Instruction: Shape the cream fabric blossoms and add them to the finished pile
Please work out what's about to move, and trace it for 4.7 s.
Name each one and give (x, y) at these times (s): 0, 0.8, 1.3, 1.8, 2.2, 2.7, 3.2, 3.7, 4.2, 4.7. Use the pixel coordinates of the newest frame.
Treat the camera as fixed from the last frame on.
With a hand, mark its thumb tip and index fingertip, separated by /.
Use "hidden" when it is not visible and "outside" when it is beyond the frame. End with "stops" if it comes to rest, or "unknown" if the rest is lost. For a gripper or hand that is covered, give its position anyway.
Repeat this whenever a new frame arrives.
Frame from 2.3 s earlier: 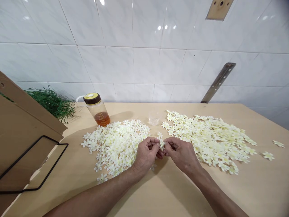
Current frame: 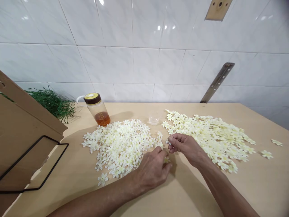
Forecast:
stack of cream fabric blossoms: (168, 143) (172, 143) (171, 141) (170, 140) (169, 141) (164, 145) (162, 145) (174, 140) (165, 141) (163, 145)
cream fabric blossom: (166, 160) (166, 151) (168, 151) (168, 151) (164, 150) (163, 147) (162, 147) (160, 144) (169, 157) (164, 156)
left hand: (169, 163)/(171, 158) (167, 150)/(167, 155) (166, 148)/(165, 153) (165, 147)/(165, 153) (164, 144)/(165, 146) (163, 141)/(162, 146) (162, 141)/(160, 145) (158, 140)/(159, 140) (169, 152)/(167, 151) (163, 143)/(161, 144)
right hand: (169, 138)/(169, 143) (171, 137)/(172, 146) (171, 137)/(173, 145) (172, 136)/(172, 144) (170, 136)/(169, 138) (167, 140)/(164, 140) (164, 144)/(164, 146) (174, 134)/(176, 145) (169, 136)/(166, 137) (165, 144)/(163, 148)

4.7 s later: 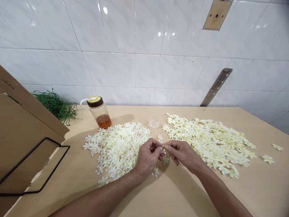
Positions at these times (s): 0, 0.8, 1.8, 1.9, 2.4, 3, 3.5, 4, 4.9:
left hand: (163, 147)/(161, 147) (161, 144)/(160, 146) (156, 139)/(157, 146) (156, 139)/(157, 146) (158, 139)/(158, 144) (162, 143)/(160, 147) (161, 141)/(165, 148) (163, 143)/(162, 148) (158, 139)/(159, 143)
right hand: (165, 147)/(163, 152) (168, 142)/(173, 154) (168, 148)/(168, 153) (168, 147)/(169, 153) (165, 149)/(161, 149) (166, 146)/(167, 153) (167, 145)/(170, 154) (167, 145)/(170, 154) (167, 148)/(169, 157)

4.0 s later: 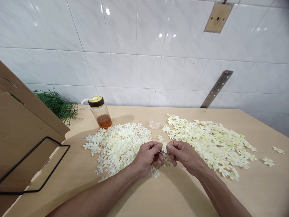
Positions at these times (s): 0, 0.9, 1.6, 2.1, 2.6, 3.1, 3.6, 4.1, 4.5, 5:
left hand: (164, 144)/(163, 149) (159, 140)/(159, 144) (161, 143)/(160, 148) (161, 143)/(160, 148) (160, 143)/(160, 149) (161, 144)/(161, 150) (164, 145)/(164, 152) (160, 141)/(160, 149) (157, 140)/(156, 145) (159, 141)/(157, 145)
right hand: (168, 146)/(170, 155) (167, 149)/(169, 158) (165, 147)/(164, 150) (167, 145)/(167, 151) (169, 144)/(171, 154) (168, 145)/(169, 153) (168, 147)/(169, 154) (170, 143)/(173, 154) (170, 142)/(171, 150) (171, 142)/(175, 154)

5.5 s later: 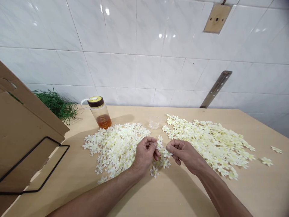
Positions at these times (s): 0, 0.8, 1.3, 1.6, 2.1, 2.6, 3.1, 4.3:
stack of cream fabric blossoms: (168, 152) (166, 144) hidden hidden hidden hidden hidden hidden
cream fabric blossom: (154, 172) (151, 170) (149, 169) hidden hidden hidden hidden hidden
left hand: (158, 142)/(156, 142) (162, 148)/(162, 147) (194, 204)/(197, 187) (167, 162)/(170, 152) (143, 148)/(147, 143) (156, 147)/(156, 141) (152, 161)/(151, 149) (167, 141)/(170, 141)
right hand: (167, 147)/(169, 152) (167, 148)/(170, 151) (168, 144)/(165, 140) (171, 139)/(170, 137) (173, 139)/(171, 138) (172, 139)/(171, 139) (180, 136)/(178, 135) (173, 139)/(173, 139)

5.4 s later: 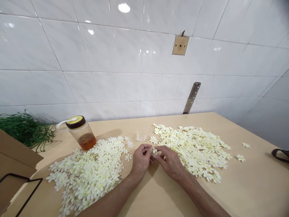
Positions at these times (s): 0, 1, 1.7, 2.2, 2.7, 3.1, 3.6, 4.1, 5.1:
left hand: (154, 148)/(152, 148) (154, 149)/(152, 150) (155, 150)/(154, 154) (156, 151)/(156, 156) (156, 151)/(156, 156) (156, 149)/(155, 154) (156, 150)/(157, 155) (156, 151)/(157, 155) (156, 149)/(155, 157)
right hand: (156, 155)/(154, 149) (157, 153)/(155, 156) (160, 151)/(157, 147) (157, 152)/(155, 151) (159, 151)/(160, 159) (160, 152)/(154, 152) (160, 151)/(158, 147) (162, 151)/(158, 152) (158, 156)/(162, 164)

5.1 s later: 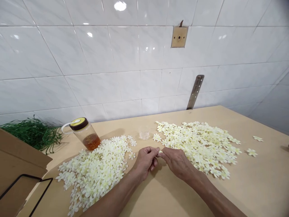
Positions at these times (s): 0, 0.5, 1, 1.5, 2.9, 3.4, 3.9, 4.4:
right hand: (161, 154)/(166, 161) (160, 153)/(158, 147) (161, 154)/(165, 162) (164, 149)/(162, 147) (161, 151)/(159, 153) (162, 150)/(160, 145) (162, 151)/(160, 148) (163, 149)/(160, 152)

